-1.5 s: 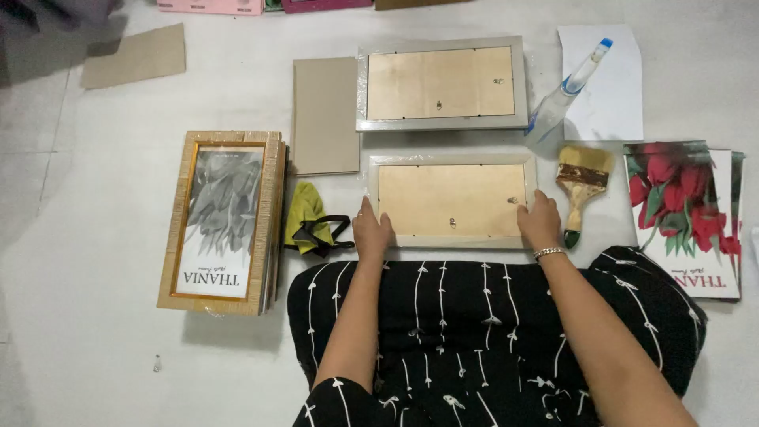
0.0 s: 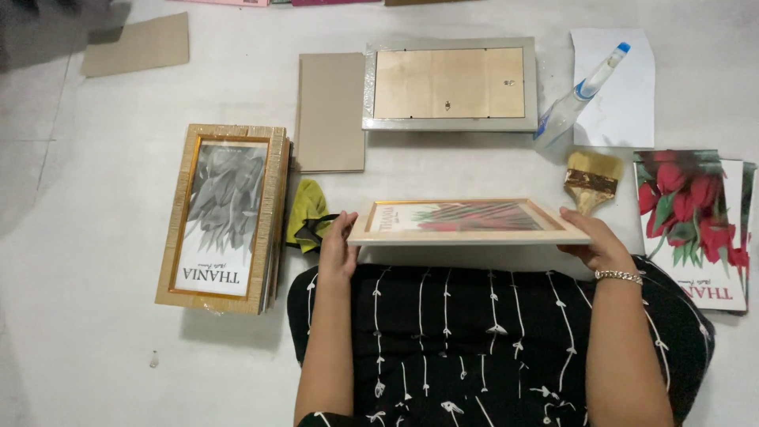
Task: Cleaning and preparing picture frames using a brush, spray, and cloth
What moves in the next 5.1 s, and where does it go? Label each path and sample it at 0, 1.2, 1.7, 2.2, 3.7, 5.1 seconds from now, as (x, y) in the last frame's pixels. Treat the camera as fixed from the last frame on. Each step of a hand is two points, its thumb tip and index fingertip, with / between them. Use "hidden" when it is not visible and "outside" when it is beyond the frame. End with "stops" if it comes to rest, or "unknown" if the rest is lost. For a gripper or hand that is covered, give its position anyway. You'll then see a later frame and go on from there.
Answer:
wooden picture frame with red tulip print: (465, 222) (442, 106) (451, 88) (451, 87) (453, 63) (453, 63)
gold picture frame with gray tulip print: (221, 218) (221, 218) (221, 218) (221, 218) (224, 187) (456, 186)
left hand: (340, 216)/(356, 215) (356, 118)/(343, 118) (377, 103)/(359, 102) (381, 111)/(357, 97) (261, 267)/(239, 285) (366, 190)/(364, 189)
right hand: (566, 210)/(560, 228) (541, 114)/(541, 107) (524, 103)/(542, 94) (508, 119)/(532, 90) (302, 124)/(317, 121) (551, 166)/(556, 183)

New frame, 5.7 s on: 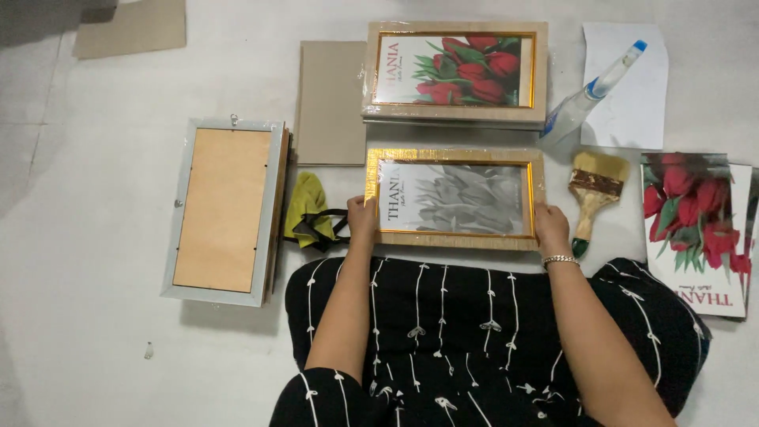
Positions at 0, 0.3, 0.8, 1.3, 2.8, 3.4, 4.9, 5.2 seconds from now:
wide paintbrush with wooden handle: (594, 190) (594, 190) (594, 190) (605, 183) (558, 180) (530, 233) (432, 223) (412, 213)
left hand: (373, 199)/(365, 198) (375, 206)/(370, 199) (380, 211)/(365, 196) (373, 206)/(358, 196) (379, 203)/(364, 197) (376, 201)/(365, 196) (356, 192)/(359, 194) (355, 192)/(360, 190)
right hand: (533, 203)/(543, 207) (537, 210)/(548, 208) (556, 210)/(571, 198) (591, 220)/(616, 207) (553, 180)/(559, 163) (535, 233)/(535, 226) (433, 224)/(439, 213) (411, 206)/(409, 196)

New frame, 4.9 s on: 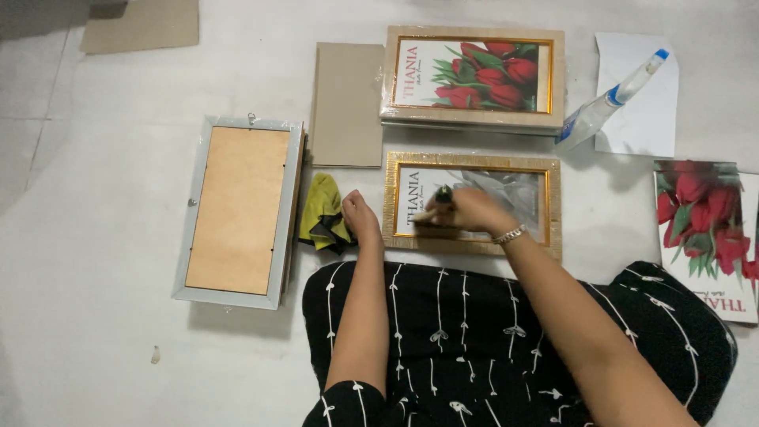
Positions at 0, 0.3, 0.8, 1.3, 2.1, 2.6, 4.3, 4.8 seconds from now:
wide paintbrush with wooden handle: (436, 219) (417, 210) (403, 170) (508, 177) (418, 183) (573, 211) (519, 176) (519, 176)
left hand: (355, 190)/(358, 191) (355, 189)/(359, 188) (356, 189)/(359, 187) (355, 191)/(359, 188) (354, 190)/(358, 189) (358, 192)/(360, 195) (405, 155)/(400, 137) (408, 177)/(403, 157)
right hand: (434, 222)/(439, 211) (412, 203)/(410, 194) (400, 179)/(396, 172) (521, 182)/(520, 169) (416, 179)/(423, 169) (588, 201)/(590, 203) unknown

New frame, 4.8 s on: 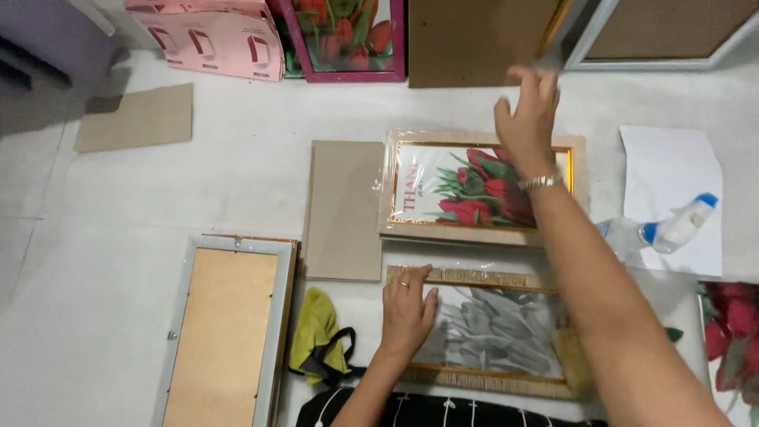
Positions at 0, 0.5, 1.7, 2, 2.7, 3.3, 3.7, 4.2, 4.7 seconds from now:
gold picture frame with gray tulip print: (486, 332) (486, 332) (485, 345) (487, 346) (486, 354) (489, 355) (490, 351) (488, 371) (488, 371)
wide paintbrush with wooden handle: (581, 358) (622, 337) (644, 393) (590, 383) (600, 344) (526, 337) (469, 356) (426, 383) (416, 354)
left hand: (433, 293)/(427, 268) (403, 305)/(385, 288) (393, 324)/(379, 291) (392, 326)/(380, 293) (390, 319)/(383, 297) (390, 319)/(388, 298) (390, 314)/(388, 296) (370, 307)/(390, 304) (367, 308)/(391, 305)
right hand: (512, 103)/(513, 73) (673, 312)/(680, 321) (639, 327)/(647, 308) (570, 317)/(577, 297) (569, 280)/(580, 266) (506, 273)/(513, 257) (461, 300)/(465, 281) (419, 333)/(422, 313) (416, 296)/(419, 269)

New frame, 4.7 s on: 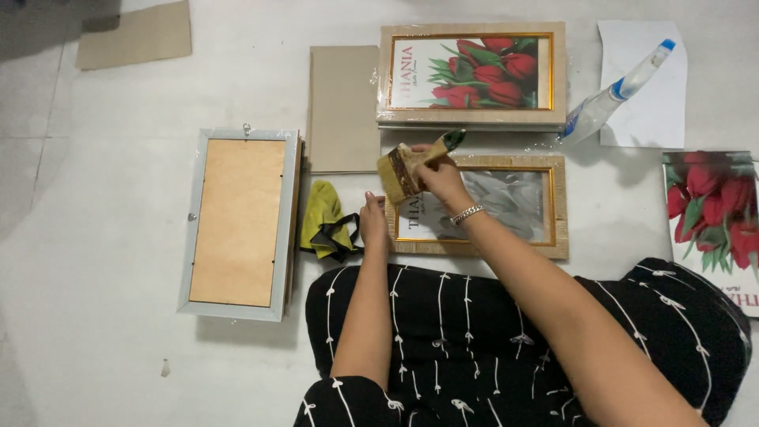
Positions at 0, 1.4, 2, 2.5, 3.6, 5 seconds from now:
wide paintbrush with wooden handle: (412, 167) (587, 193) (493, 210) (456, 221) (569, 186) (632, 189)
clear spray bottle with blue nozzle: (605, 103) (605, 103) (605, 103) (605, 103) (605, 103) (633, 130)
right hand: (410, 169)/(412, 151) (571, 190)/(579, 178) (481, 199)/(491, 191) (444, 211)/(460, 203) (564, 178)/(570, 176) (676, 90)/(693, 68)

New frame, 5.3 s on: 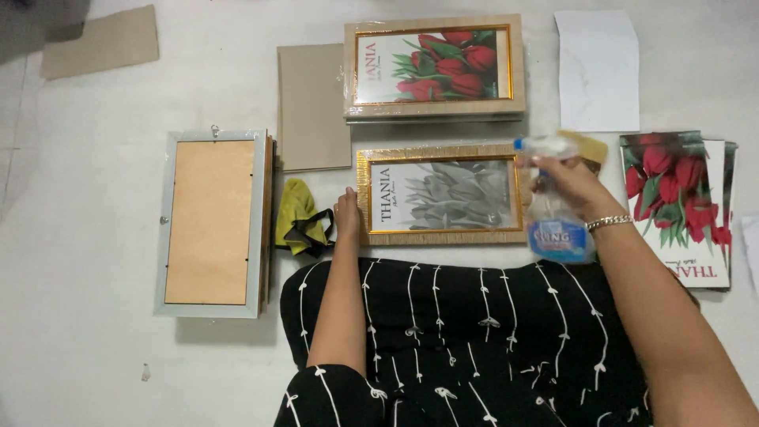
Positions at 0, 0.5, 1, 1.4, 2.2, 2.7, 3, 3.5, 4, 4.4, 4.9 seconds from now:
clear spray bottle with blue nozzle: (555, 208) (524, 222) (561, 153) (574, 102) (565, 96) stops
yellow-green cloth with black trim: (300, 218) (300, 218) (300, 218) (300, 218) (372, 195) (422, 196) (512, 194) (391, 209) (485, 182) (398, 185) (503, 176)
left hand: (350, 186)/(356, 195) (353, 185)/(359, 194) (356, 187)/(359, 195) (364, 195)/(362, 197) (368, 195)/(359, 176) (367, 199)/(351, 195) (357, 192)/(334, 189) (358, 190)/(332, 191) (364, 192)/(333, 192) stops
right hand: (529, 158)/(535, 158) (478, 197)/(501, 214) (547, 119)/(571, 94) (580, 91)/(613, 66) (414, 192)/(410, 179) (426, 210)/(411, 191) (508, 209)/(508, 189) (389, 223)/(378, 207) (475, 198)/(480, 177) (390, 194)/(382, 173) (491, 185)/(499, 164)

